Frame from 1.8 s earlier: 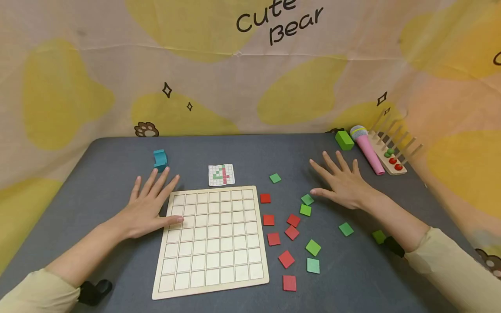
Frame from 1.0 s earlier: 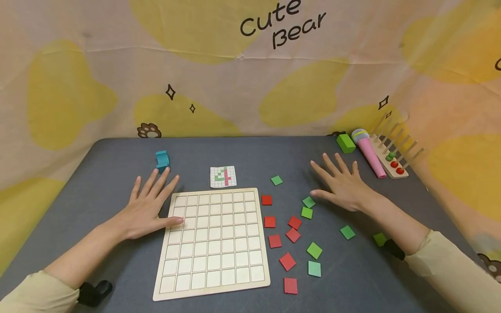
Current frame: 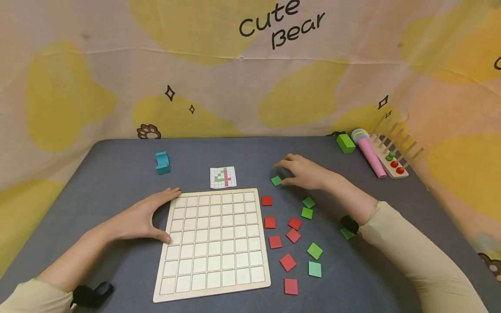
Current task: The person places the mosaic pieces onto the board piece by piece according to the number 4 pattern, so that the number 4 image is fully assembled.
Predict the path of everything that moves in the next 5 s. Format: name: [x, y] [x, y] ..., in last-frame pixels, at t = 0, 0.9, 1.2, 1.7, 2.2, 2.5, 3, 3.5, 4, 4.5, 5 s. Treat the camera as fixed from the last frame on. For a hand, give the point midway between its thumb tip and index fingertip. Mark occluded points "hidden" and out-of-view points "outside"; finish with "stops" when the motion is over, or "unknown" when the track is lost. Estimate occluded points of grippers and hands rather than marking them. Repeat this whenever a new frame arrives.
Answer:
green square mosaic tile: [276, 181] [276, 181] [278, 181] [272, 180] [251, 182] [241, 185] [230, 194] [227, 197] stops
right hand: [275, 177] [273, 183] [275, 183] [268, 180] [246, 181] [237, 183] [225, 191] [223, 194] stops

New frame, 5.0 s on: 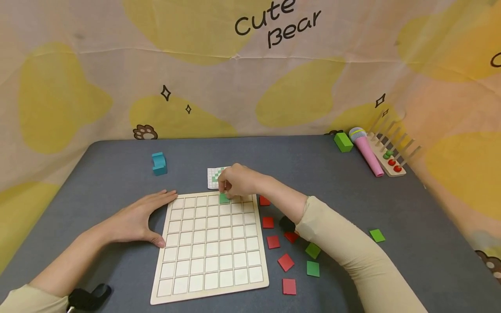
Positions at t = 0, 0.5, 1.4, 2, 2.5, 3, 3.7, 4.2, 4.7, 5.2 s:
green square mosaic tile: [306, 202] [306, 202] [306, 202] [306, 202] [307, 201] [304, 196] [289, 187] [263, 188] [239, 194] [219, 202]
right hand: [222, 195] [248, 178] [297, 188] [304, 203] [303, 205] [301, 200] [283, 187] [257, 188] [233, 192] [214, 199]

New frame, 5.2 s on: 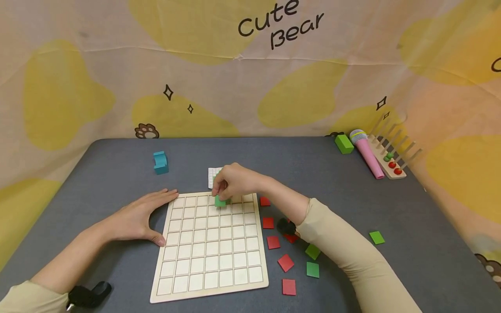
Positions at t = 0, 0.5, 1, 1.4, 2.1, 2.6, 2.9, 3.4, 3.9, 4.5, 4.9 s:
green square mosaic tile: [220, 202] [213, 206] [213, 209] stops
right hand: [215, 199] [208, 202] [208, 207] [208, 207] [208, 206] [235, 188] [261, 185] [290, 194] [302, 210] [302, 214] [302, 215]

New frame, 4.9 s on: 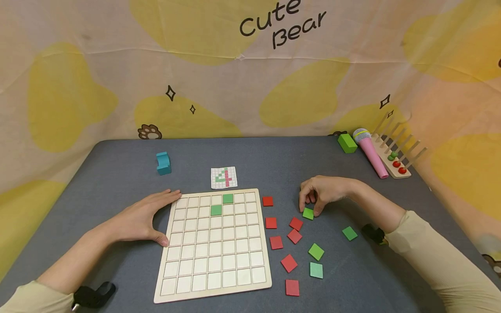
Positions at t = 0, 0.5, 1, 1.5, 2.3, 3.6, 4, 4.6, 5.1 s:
lime green square mosaic tile: [308, 213] [308, 210] [304, 206] [285, 198] [243, 197] [201, 219] [203, 223] stops
right hand: [305, 215] [307, 212] [299, 205] [280, 197] [237, 194] [196, 216] [197, 220] [197, 221] [198, 215]

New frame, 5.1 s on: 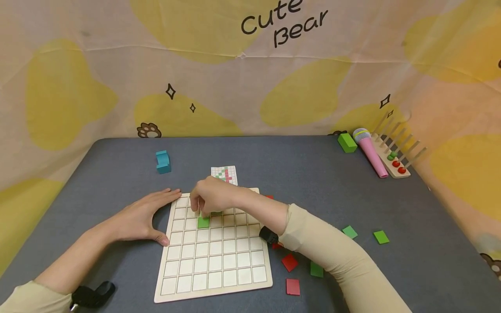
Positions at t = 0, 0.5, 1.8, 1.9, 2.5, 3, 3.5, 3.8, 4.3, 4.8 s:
lime green square mosaic tile: [317, 251] [317, 251] [317, 251] [317, 251] [317, 251] [317, 251] [316, 251] [317, 249] [315, 246] [306, 238]
right hand: [198, 214] [237, 190] [311, 239] [311, 242] [313, 248] [314, 250] [316, 252] [317, 249] [314, 246] [300, 239]

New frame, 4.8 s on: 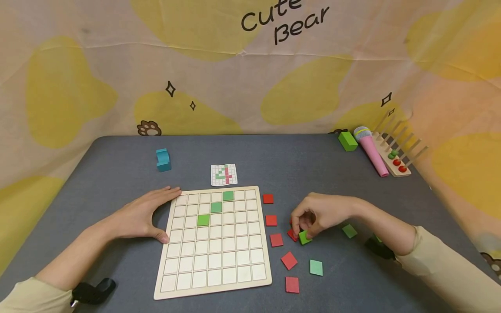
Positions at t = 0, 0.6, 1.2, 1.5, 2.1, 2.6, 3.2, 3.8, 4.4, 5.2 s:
lime green square mosaic tile: [305, 237] [270, 221] [228, 206] [207, 204] [186, 223] [188, 230] [189, 235] stops
right hand: [300, 238] [264, 223] [224, 206] [202, 204] [182, 220] [184, 227] [185, 231] [186, 231] [215, 196] [300, 195]

